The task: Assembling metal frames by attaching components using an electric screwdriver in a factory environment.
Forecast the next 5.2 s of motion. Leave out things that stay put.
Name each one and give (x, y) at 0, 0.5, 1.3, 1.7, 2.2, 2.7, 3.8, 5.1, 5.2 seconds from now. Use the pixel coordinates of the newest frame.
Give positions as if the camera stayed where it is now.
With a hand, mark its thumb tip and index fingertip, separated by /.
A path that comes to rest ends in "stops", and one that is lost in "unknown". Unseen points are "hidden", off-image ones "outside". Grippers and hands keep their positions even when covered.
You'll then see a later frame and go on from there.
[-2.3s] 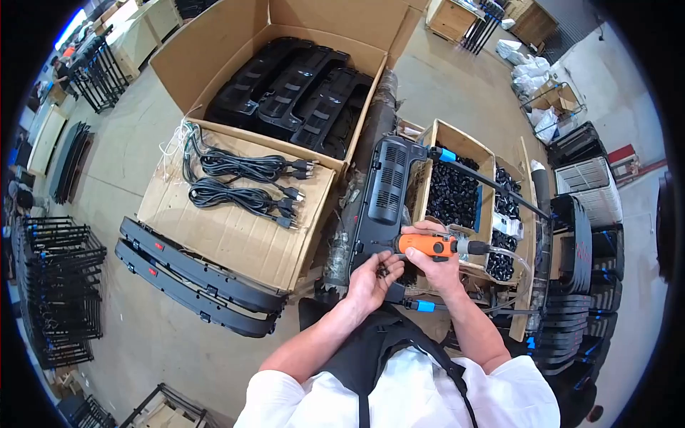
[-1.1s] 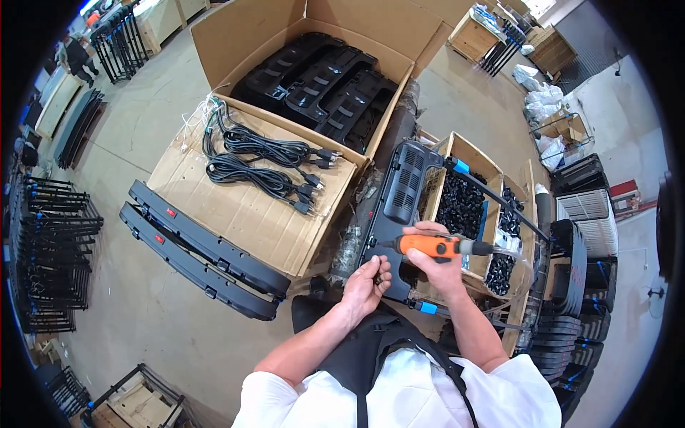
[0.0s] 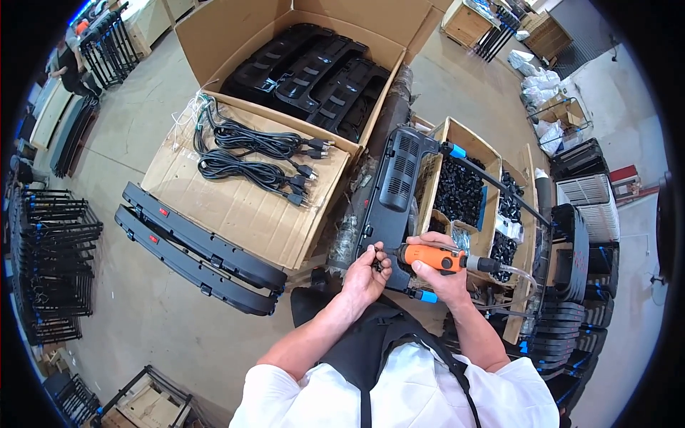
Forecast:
orange electric screwdriver: (437, 258) (417, 248) (428, 249) (497, 333) (475, 344) (446, 285) (442, 279) stops
black metal frame with vented plastic housing: (392, 201) (392, 201) (392, 201) (392, 201) (392, 201) (375, 193) (369, 198) hidden hidden
handful of small black screws: (378, 264) (375, 260) (380, 273) (423, 239) hidden hidden hidden hidden hidden
left hand: (369, 244)/(380, 245) (369, 242)/(377, 237) (377, 257)/(390, 258) (421, 222)/(433, 227) (446, 258)/(440, 259) (430, 289)/(407, 288) (436, 282)/(421, 284) outside/(161, 417) (125, 424)/(125, 396)
right hand: (415, 266)/(423, 237) (398, 255)/(407, 228) (405, 255)/(413, 229) (481, 335)/(494, 320) (463, 342)/(467, 337) (440, 280)/(433, 279) (480, 167)/(480, 166) unknown

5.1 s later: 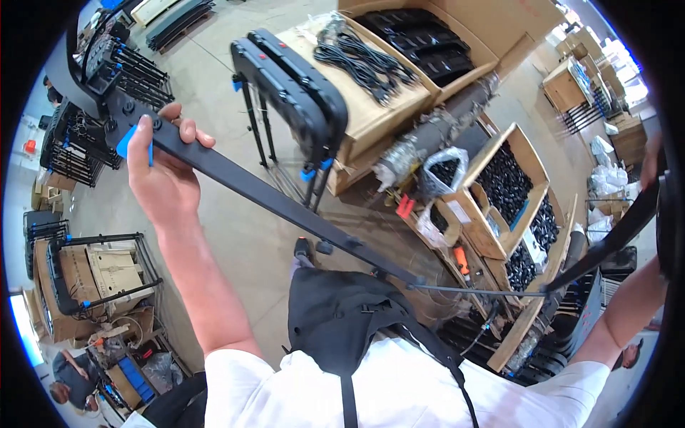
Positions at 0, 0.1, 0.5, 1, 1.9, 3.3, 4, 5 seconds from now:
black metal frame with vented plastic housing: hidden (60, 73) (269, 47) (257, 129) (259, 104) stops
bare black metal frame with blue clips: hidden hidden hidden hidden hidden outside outside (582, 289)
left hand: (142, 123)/(178, 109) (128, 112)/(155, 101) (194, 101)/(196, 93) (227, 112)/(226, 107) (268, 241)/(266, 250) (425, 273)/(422, 271) outside (495, 265)/(490, 268)

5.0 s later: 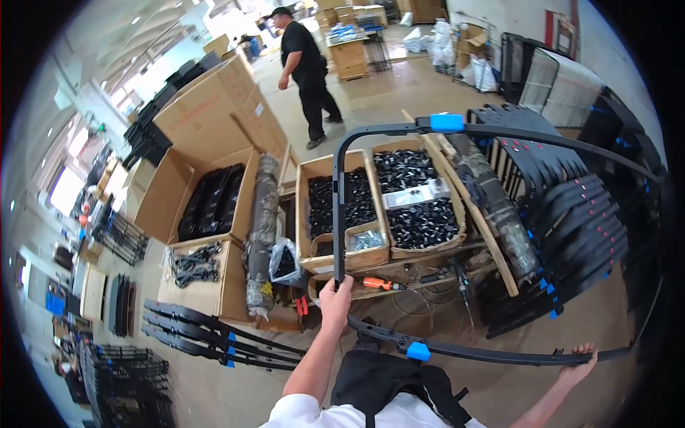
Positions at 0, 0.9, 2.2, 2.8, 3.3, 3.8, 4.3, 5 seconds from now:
bare black metal frame with blue clips: (339, 230) (250, 249) (252, 246) (270, 218) stops
black pneumatic drill with hose: (459, 274) (459, 274) hidden (515, 280) (534, 229) (530, 233) (527, 236) (532, 239)
left hand: (351, 279)/(352, 286) (258, 284)/(254, 284) (318, 247)/(319, 245) (493, 223)/(496, 228) (543, 216)/(543, 223) (538, 219)/(538, 226) (534, 223)/(534, 230) (541, 224)/(541, 231)
right hand: (590, 352)/(586, 346) (475, 250)/(474, 252) (453, 279)/(460, 273) (511, 285)/(512, 291) (535, 236)/(536, 252) (529, 241)/(534, 248) (527, 242)/(531, 251) (527, 248)/(529, 255)

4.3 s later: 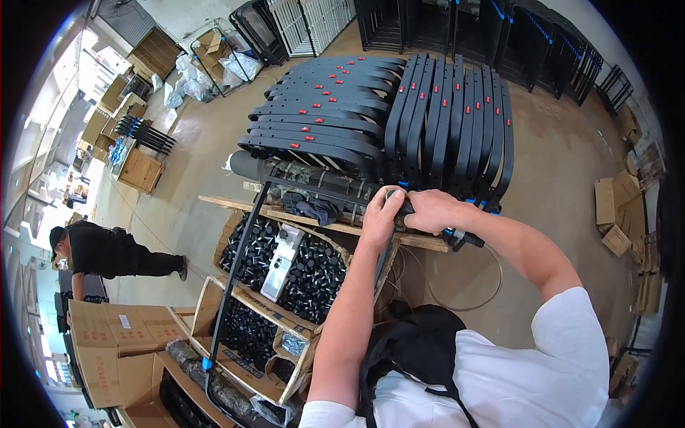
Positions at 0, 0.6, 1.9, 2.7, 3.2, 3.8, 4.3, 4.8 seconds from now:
black pneumatic drill with hose: (404, 205) (409, 206) (243, 157) (243, 162) (245, 164) (247, 158) (202, 248) (197, 285)
left hand: (399, 193)/(404, 194) (406, 185)/(413, 186) (235, 147)/(244, 149) (234, 153)/(243, 153) (236, 154)/(246, 155) (237, 147)/(247, 147) (189, 235)/(199, 234) (185, 275)/(195, 274)
right hand: (410, 216)/(420, 212) (416, 225)/(423, 226) (251, 166)/(264, 167) (250, 167)/(263, 168) (254, 171)/(265, 173) (258, 168)/(263, 167) (209, 250)/(220, 248) (205, 293)/(216, 287)

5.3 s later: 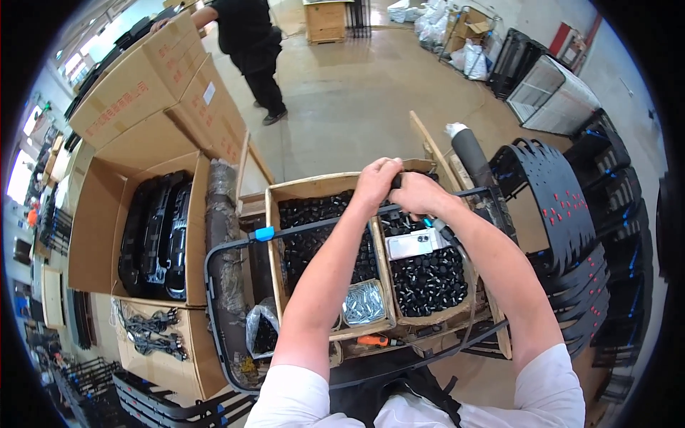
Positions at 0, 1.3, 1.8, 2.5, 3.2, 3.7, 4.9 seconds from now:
black pneumatic drill with hose: (396, 182) (441, 177) (461, 303) (468, 403) (450, 417) (441, 424) (438, 379)
left hand: (400, 161)/(404, 171) (439, 161)/(440, 166) (466, 285)/(464, 288) (476, 395)/(472, 389) (457, 414)/(456, 407) (449, 420)/(449, 412) (447, 369)/(450, 370)
right hand: (398, 197)/(406, 204) (433, 200)/(432, 195) (450, 319)/(453, 311) (454, 412)/(457, 396) (439, 426)/(443, 414) outside/(437, 417) (433, 391)/(440, 391)

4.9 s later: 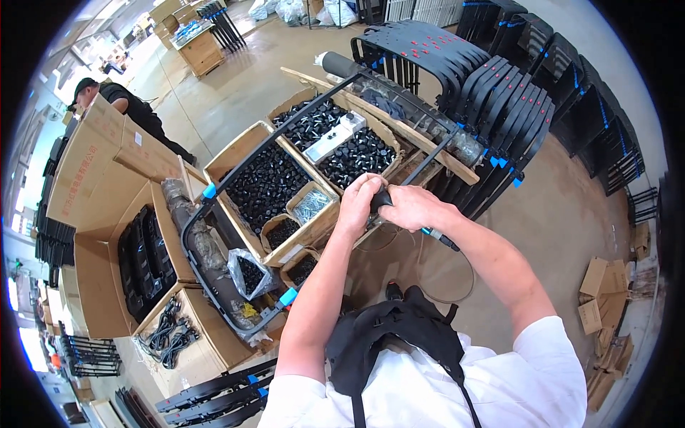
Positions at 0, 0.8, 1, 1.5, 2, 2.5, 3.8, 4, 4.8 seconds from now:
black pneumatic drill with hose: (381, 199) (374, 209) (372, 206) (371, 206) (350, 286) (334, 275) (306, 260) (312, 266) (308, 278)
left hand: (376, 182)/(384, 185) (368, 193)/(377, 196) (365, 191)/(374, 193) (364, 195)/(370, 196) (327, 267)/(335, 267) (330, 262)/(325, 262) (298, 250)/(303, 252) (308, 258)/(309, 259) (313, 275)/(316, 275)
right hand: (387, 212)/(399, 214) (387, 227)/(395, 229) (387, 225)/(392, 226) (383, 226)/(383, 218) (375, 288)/(364, 265) (357, 282)/(342, 261) (329, 266)/(312, 248) (338, 272)/(319, 255) (350, 279)/(320, 269)

